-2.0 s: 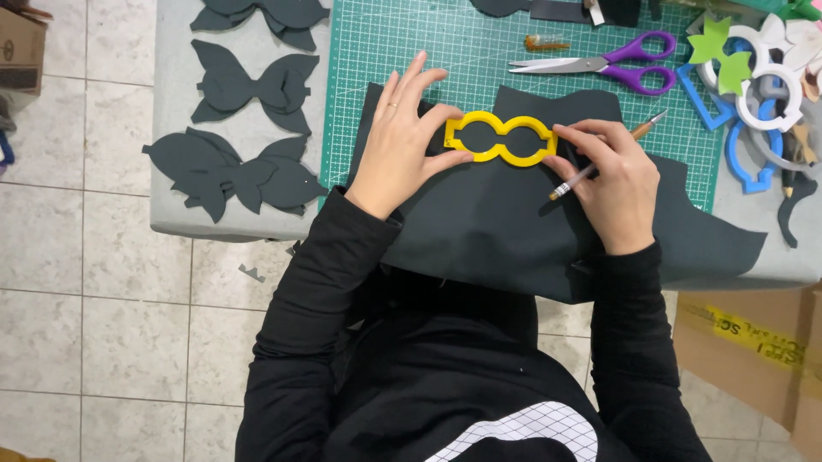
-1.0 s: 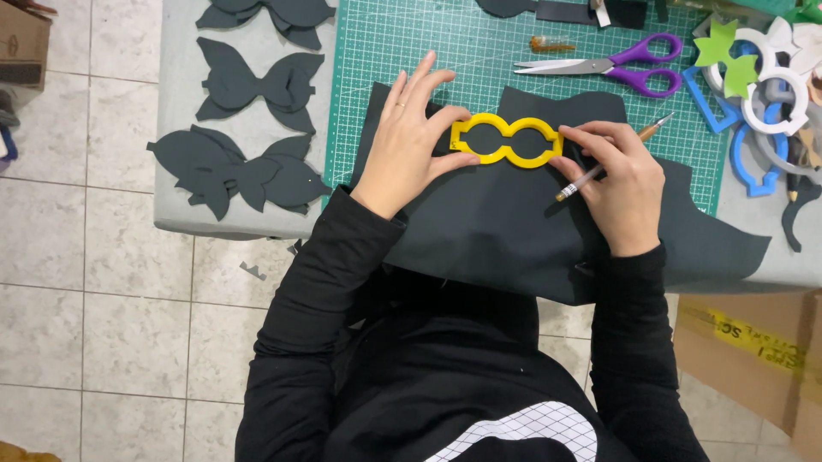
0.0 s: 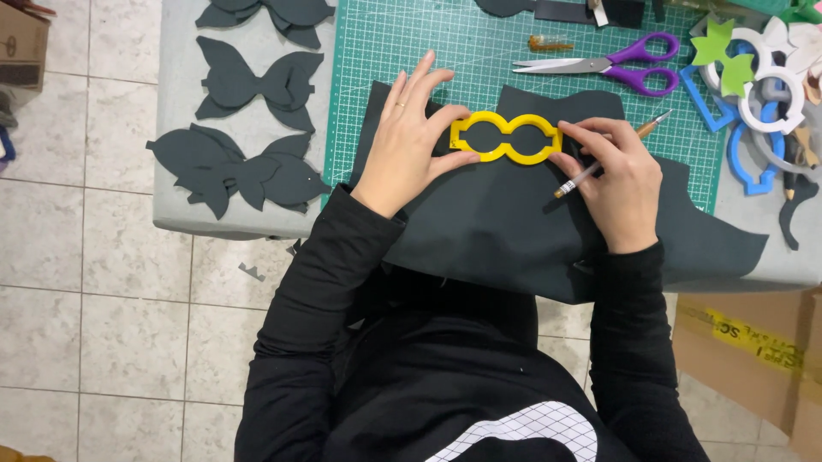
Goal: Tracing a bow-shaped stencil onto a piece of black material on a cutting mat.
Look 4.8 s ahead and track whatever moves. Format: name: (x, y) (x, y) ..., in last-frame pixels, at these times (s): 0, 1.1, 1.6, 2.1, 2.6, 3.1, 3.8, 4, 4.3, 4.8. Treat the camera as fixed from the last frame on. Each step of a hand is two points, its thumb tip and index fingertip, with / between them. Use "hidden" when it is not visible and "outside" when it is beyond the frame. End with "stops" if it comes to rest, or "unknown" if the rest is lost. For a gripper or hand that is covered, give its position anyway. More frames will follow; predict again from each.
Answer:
clear orange pen: (611, 154) (610, 155) (611, 154) (611, 156) (612, 153) (612, 151) (613, 154) (611, 153) (613, 148) (595, 74)
left hand: (477, 162)/(463, 119) (470, 166)/(460, 112) (473, 165)/(463, 120) (473, 164)/(460, 123) (473, 164)/(460, 124) (475, 161)/(459, 124) (474, 162)/(459, 123) (479, 162)/(462, 123) (483, 161)/(481, 114) (484, 155)/(481, 112)
right hand: (550, 161)/(565, 125) (550, 162)/(564, 128) (550, 161)/(563, 127) (549, 161)/(563, 127) (550, 161)/(564, 124) (551, 155)/(565, 120) (551, 160)/(567, 126) (549, 158)/(564, 126) (557, 155)/(569, 124) (542, 97)/(547, 85)

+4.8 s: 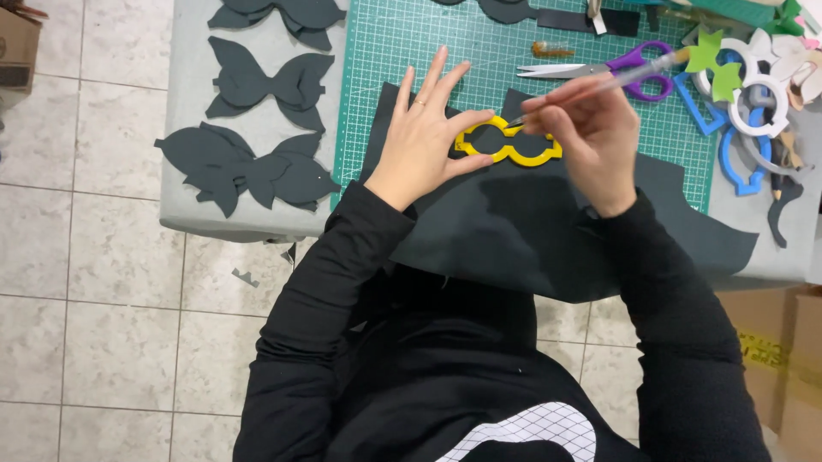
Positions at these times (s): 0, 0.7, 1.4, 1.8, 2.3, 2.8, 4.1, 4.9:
clear orange pen: (600, 87) (540, 125) (534, 126) (538, 123) (530, 129) (538, 124) (581, 120) (545, 122)
right hand: (549, 108)/(554, 97) (487, 130)/(510, 121) (479, 136)/(503, 126) (484, 132)/(507, 124) (479, 136)/(502, 126) (491, 125)/(514, 116) (527, 122)/(551, 118) (491, 137)/(509, 127)

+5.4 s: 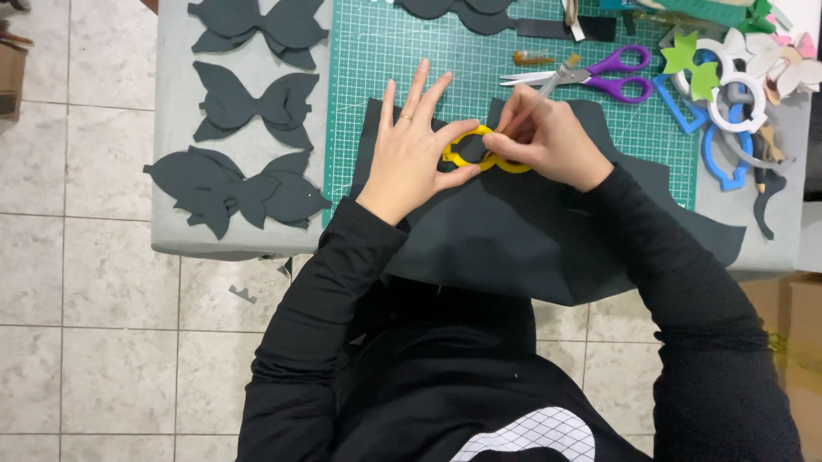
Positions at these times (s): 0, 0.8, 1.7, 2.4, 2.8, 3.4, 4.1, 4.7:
clear orange pen: (532, 105) (544, 99) (570, 109) (593, 118) (596, 120) (593, 122) (570, 130) (577, 103)
right hand: (487, 139)/(512, 127) (498, 130)/(519, 118) (518, 126)/(539, 118) (539, 126)/(562, 119) (542, 132)/(567, 125) (544, 136)/(568, 129) (519, 141)/(536, 132) (532, 142)/(552, 129)

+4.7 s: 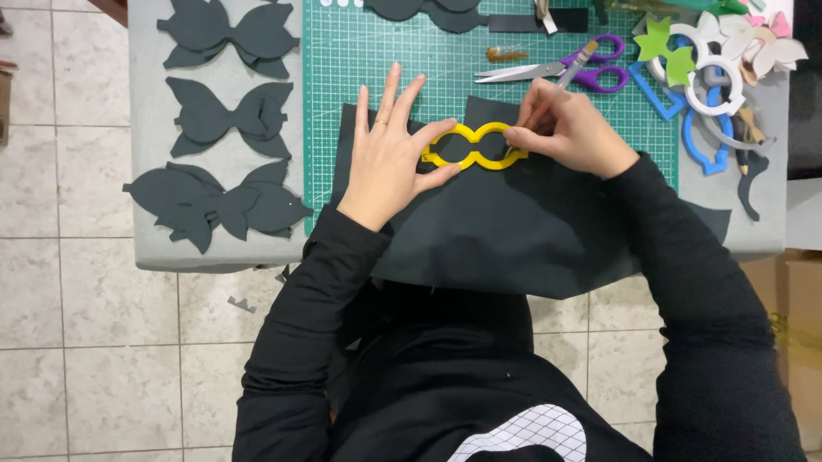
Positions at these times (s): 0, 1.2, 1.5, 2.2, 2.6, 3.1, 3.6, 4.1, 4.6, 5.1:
yellow bow-shaped stencil: (474, 146) (474, 145) (473, 148) (625, 82) (620, 87) (613, 49) (607, 38) (611, 36) (611, 38) (600, 36)
clear orange pen: (552, 95) (568, 139) (563, 138) (733, 112) (725, 120) (719, 78) (705, 78) (710, 79) (708, 78) (713, 84)
left hand: (456, 170)/(450, 128) (455, 173)/(449, 130) (481, 264)/(477, 206) (453, 277)/(449, 229) stops
right hand: (510, 137)/(530, 122) (526, 172)/(529, 127) (524, 165)/(528, 131) (678, 126)/(705, 105) (670, 122)/(699, 106) (672, 93)/(693, 74) (672, 84)/(690, 63) stops

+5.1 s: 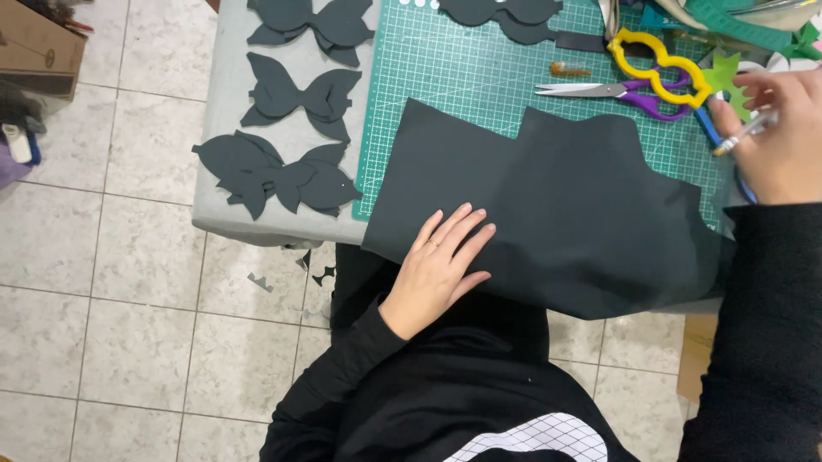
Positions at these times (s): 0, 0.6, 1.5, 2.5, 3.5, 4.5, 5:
clear orange pen: (763, 123) (678, 262) (663, 260) (666, 254) (663, 253) (665, 262) (665, 262)
left hand: (486, 275)/(491, 226) (482, 274)/(487, 230) (238, 145)/(241, 98) (238, 113)/(277, 53) (219, 34)/(227, 2) (254, 110)/(246, 83) unknown
right hand: (724, 124)/(746, 103) (633, 249)/(650, 237) (645, 256)/(636, 248) (647, 250)/(636, 242) stops

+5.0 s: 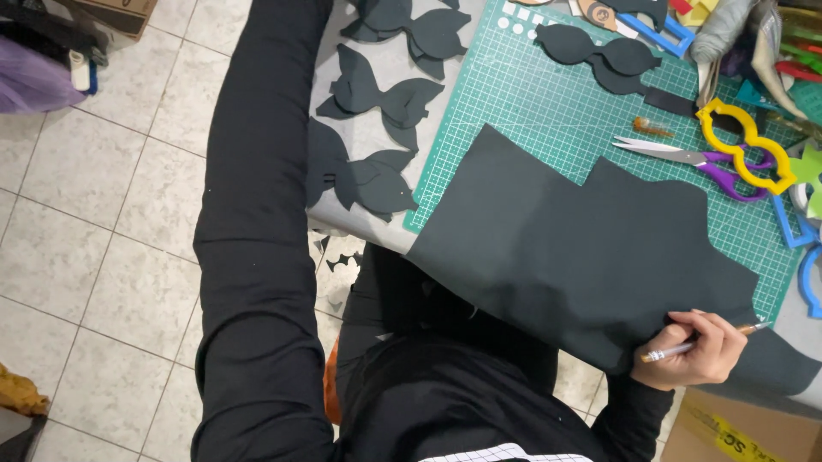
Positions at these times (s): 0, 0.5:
clear orange pen: (704, 341) (693, 328)

